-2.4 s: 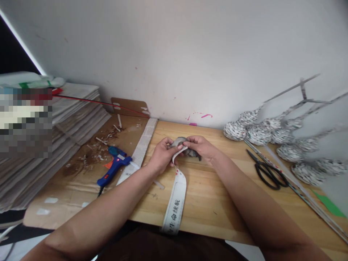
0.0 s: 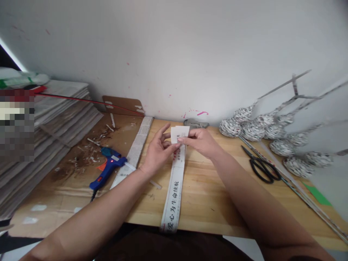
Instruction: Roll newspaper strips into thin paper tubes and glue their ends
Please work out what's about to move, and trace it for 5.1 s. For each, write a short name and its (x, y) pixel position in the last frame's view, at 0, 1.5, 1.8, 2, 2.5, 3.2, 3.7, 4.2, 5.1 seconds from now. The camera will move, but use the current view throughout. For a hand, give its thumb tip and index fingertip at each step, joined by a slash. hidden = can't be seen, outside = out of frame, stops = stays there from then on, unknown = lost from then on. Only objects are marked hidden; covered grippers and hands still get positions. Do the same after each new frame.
printed newspaper strip: (177, 179) (188, 170) (208, 188) (240, 233) (212, 213) (187, 188) (183, 177) (177, 180) (174, 182)
left hand: (181, 144)/(172, 126) (163, 228)/(167, 215) (146, 254)/(151, 252) (180, 201)/(181, 201) (173, 185)/(176, 186) (110, 126)/(110, 134) (175, 130)/(185, 134) (184, 145)/(185, 144) (181, 139)/(183, 141)

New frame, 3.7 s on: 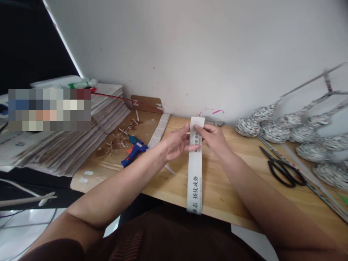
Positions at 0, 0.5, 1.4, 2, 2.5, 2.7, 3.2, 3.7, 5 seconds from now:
printed newspaper strip: (195, 165) (189, 168) (186, 169) stops
left hand: (190, 124)/(199, 128) (197, 138)/(198, 138) (195, 132)/(197, 135) stops
right hand: (194, 126)/(194, 132) (195, 128)/(194, 133) (198, 129)/(193, 133) (194, 135)/(191, 135) (195, 134)/(191, 135) stops

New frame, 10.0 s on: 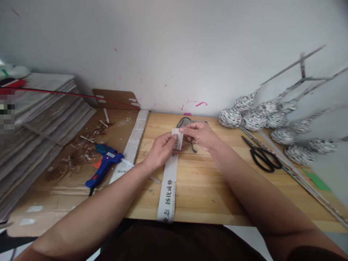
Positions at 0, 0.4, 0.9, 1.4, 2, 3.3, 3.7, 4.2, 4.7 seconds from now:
left hand: (180, 135)/(183, 140) (181, 136)/(184, 140) (185, 139)/(183, 143) (183, 137)/(182, 143) (179, 134)/(183, 140) (186, 142)/(184, 146) (184, 136)/(185, 143) (188, 144)/(186, 146) (184, 140)/(186, 149)
right hand: (179, 130)/(181, 132) (177, 128)/(184, 132) (174, 130)/(184, 134) (176, 133)/(176, 135) (180, 131)/(178, 134) (174, 132)/(184, 135) (176, 135)/(173, 136) (174, 133)/(177, 136) (173, 136)/(175, 136)

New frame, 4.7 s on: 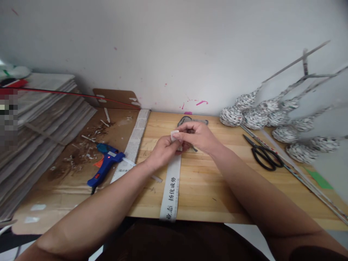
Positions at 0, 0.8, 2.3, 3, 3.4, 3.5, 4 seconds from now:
left hand: (185, 138)/(187, 147) (187, 138)/(191, 146) (188, 139)/(189, 147) (184, 135)/(188, 140) stops
right hand: (174, 135)/(176, 135) (181, 124)/(184, 129) (176, 131)/(181, 135) (181, 129)/(181, 132) stops

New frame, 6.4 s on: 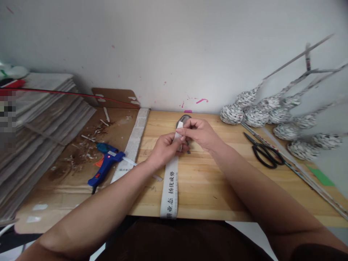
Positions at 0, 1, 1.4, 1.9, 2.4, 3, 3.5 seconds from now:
left hand: (188, 137)/(188, 142) (190, 140)/(192, 147) (191, 142)/(193, 149) (190, 141)/(193, 148) (192, 143)/(193, 151) stops
right hand: (176, 130)/(186, 131) (175, 131)/(184, 135) (178, 127)/(177, 130) (183, 119)/(179, 123) (178, 130)/(186, 132) (180, 127)/(185, 130) (181, 126)/(181, 131)

